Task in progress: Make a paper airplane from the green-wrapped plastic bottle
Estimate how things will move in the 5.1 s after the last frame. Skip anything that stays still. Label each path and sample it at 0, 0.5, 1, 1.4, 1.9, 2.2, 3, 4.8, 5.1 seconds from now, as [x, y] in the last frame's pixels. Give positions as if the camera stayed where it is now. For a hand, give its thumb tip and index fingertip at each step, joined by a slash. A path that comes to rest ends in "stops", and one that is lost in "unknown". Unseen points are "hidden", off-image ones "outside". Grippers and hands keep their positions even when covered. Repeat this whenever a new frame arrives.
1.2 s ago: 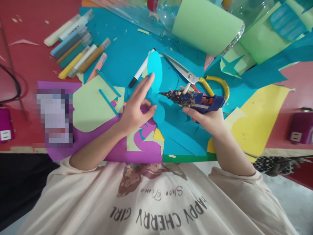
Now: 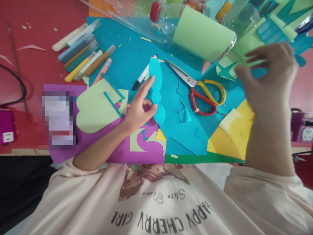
teal paper propeller: [156, 96] [153, 95] [156, 98] [157, 100] [158, 102] [158, 103] [159, 105] [167, 92] [168, 92]
green-wrapped plastic bottle with red cap: [197, 32] [201, 23] [200, 118] [196, 118] [195, 119] [195, 118] [194, 120] [194, 117] [195, 116]
left hand: [158, 105]/[156, 76] [153, 104]/[153, 76] [157, 107]/[160, 80] [158, 109]/[164, 82] [160, 111]/[166, 84] [160, 113]/[168, 86] [161, 117]/[174, 92] [162, 112]/[170, 91] [159, 111]/[170, 94]
right hand: [235, 69]/[240, 60] [189, 52]/[209, 14] [201, 132]/[207, 110] [196, 132]/[201, 110] [194, 131]/[201, 112] [194, 130]/[200, 111] [194, 131]/[199, 112] [191, 129]/[199, 108] [191, 129]/[200, 107]

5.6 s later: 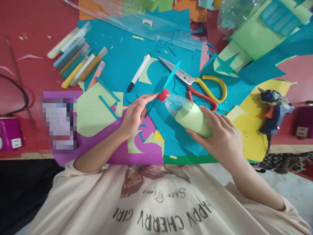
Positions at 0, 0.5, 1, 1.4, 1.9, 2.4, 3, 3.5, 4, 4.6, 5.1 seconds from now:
teal paper propeller: [162, 91] [162, 90] [156, 99] [156, 102] [143, 124] [151, 120] [144, 122] [144, 111] [141, 111] [116, 98] [107, 85]
green-wrapped plastic bottle with red cap: [190, 116] [190, 116] [187, 122] [186, 122] [182, 132] [183, 134] [182, 92] [151, 60] [153, 54] [153, 51] [150, 55]
small teal rounded paper strip: hidden hidden hidden hidden hidden hidden hidden [126, 90] [104, 78] [153, 102] [159, 107]
white marker with black cap: [139, 73] [139, 73] [139, 73] [139, 73] [139, 73] [139, 73] [136, 67] [119, 53] stops
left hand: [141, 97]/[159, 96] [153, 113]/[160, 89] [154, 115]/[163, 91] [156, 114]/[164, 93] [140, 109]/[164, 86] [152, 118]/[171, 95] [136, 91]/[143, 80] [135, 92]/[134, 87] [107, 74]/[107, 75] [147, 102]/[149, 104] [159, 98]/[158, 104]
right hand: [188, 128]/[197, 105] [187, 127]/[198, 107] [186, 131]/[196, 114] [186, 132]/[194, 115] [184, 140]/[187, 124] [183, 141]/[184, 125] [182, 101]/[171, 85] [166, 59]/[142, 50] [155, 116]/[146, 110] [167, 102]/[154, 98] [168, 98]/[161, 98]

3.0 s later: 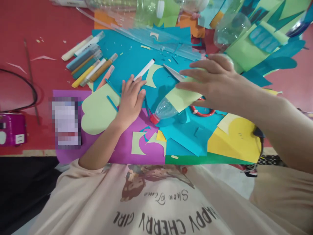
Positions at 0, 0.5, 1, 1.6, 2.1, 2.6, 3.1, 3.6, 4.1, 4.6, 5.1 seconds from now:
teal paper propeller: [150, 119] [149, 111] [147, 110] [127, 97] [118, 85] stops
green-wrapped plastic bottle with red cap: [185, 94] [158, 66] [160, 61] [161, 58] [159, 62] stops
small teal rounded paper strip: hidden [132, 92] [116, 79] [157, 103] [163, 108] [158, 103] [162, 107] [166, 103] [166, 105] [164, 107] [164, 103]
white marker with black cap: [143, 71] [129, 58] stops
left hand: [143, 92]/[149, 84] [141, 94]/[139, 90] [119, 75]/[118, 77] [153, 102]/[154, 105] [164, 99]/[163, 105] [162, 94]/[154, 97] [170, 101]/[157, 104] [163, 103]/[162, 98] [164, 102]/[161, 102] [164, 101]/[160, 102] [166, 100]/[157, 103]
right hand: [184, 102]/[175, 88] [171, 66]/[150, 57] [159, 116]/[150, 111] [170, 104]/[158, 100] [172, 100]/[165, 100] [164, 111]/[166, 107] [163, 112]/[167, 100] [166, 108]/[165, 93] [166, 109]/[163, 98] [167, 107]/[164, 101] [162, 108]/[168, 113]

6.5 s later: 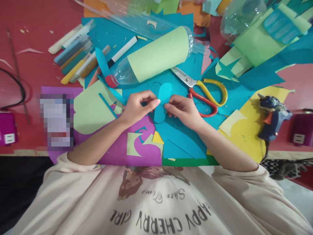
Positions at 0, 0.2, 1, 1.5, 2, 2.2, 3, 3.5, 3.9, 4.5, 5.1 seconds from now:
small teal rounded paper strip: [163, 103] [162, 103] [163, 104] [164, 106] [164, 102] [163, 99] [163, 101] [161, 94] [162, 96] [161, 103] [162, 107]
left hand: [159, 100]/[154, 107] [160, 100]/[154, 108] [161, 102]/[152, 112] [163, 105]/[154, 113] [164, 104]/[155, 99] [167, 109]/[161, 106] [161, 103]/[153, 107] [158, 96]/[150, 95] [161, 103]/[162, 95] [164, 103]/[156, 99] [164, 107]/[155, 111]
right hand: [160, 106]/[169, 111] [160, 106]/[169, 110] [161, 105]/[170, 111] [159, 108]/[173, 113] [163, 107]/[171, 111] [166, 106]/[166, 109] [161, 106]/[170, 108] [159, 108]/[169, 111] [161, 105]/[171, 113] [166, 104]/[169, 104] [171, 97]/[172, 100]

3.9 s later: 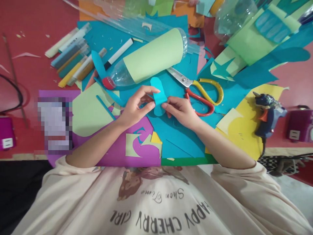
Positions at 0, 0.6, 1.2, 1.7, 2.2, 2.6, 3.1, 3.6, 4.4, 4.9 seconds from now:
small teal rounded paper strip: [158, 97] [158, 104] [159, 108] [158, 107] [158, 107] [159, 107] [159, 107] [159, 109] [159, 112] [160, 113]
left hand: [157, 104]/[159, 95] [160, 103]/[153, 100] [161, 107]/[153, 111] [161, 105]/[146, 112] [161, 105]/[146, 113] [163, 105]/[144, 112] [163, 105]/[143, 113] [159, 107]/[145, 115] [159, 111]/[144, 116] [161, 114]/[143, 119]
right hand: [158, 105]/[168, 113] [163, 105]/[166, 104] [167, 98]/[169, 101] [167, 98]/[170, 101] [168, 97]/[170, 102] [168, 97]/[172, 102] [168, 98]/[171, 103] [169, 98]/[171, 104] [167, 100]/[170, 105] [168, 101]/[170, 106]

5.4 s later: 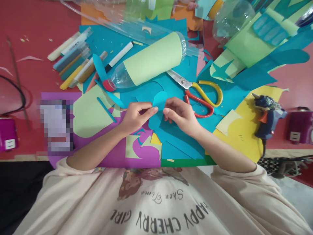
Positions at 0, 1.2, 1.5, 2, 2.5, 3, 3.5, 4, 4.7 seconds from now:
small teal rounded paper strip: [157, 110] [159, 111] [161, 110] [158, 109] [158, 109] [158, 111] [159, 107] [160, 112] [161, 105]
left hand: [159, 109]/[142, 118] [159, 110]/[143, 119] [157, 109]/[151, 119] [163, 110]/[154, 115] [160, 106]/[153, 114] [161, 107]/[151, 117] [159, 106]/[149, 112] [162, 111]/[149, 115] [160, 108]/[153, 101]
right hand: [161, 111]/[164, 109] [156, 114]/[167, 116] [158, 111]/[168, 113] [159, 112]/[166, 116] [159, 111]/[169, 118] [157, 112]/[167, 116] [159, 109]/[166, 113] [156, 113]/[169, 117] [159, 106]/[167, 109]

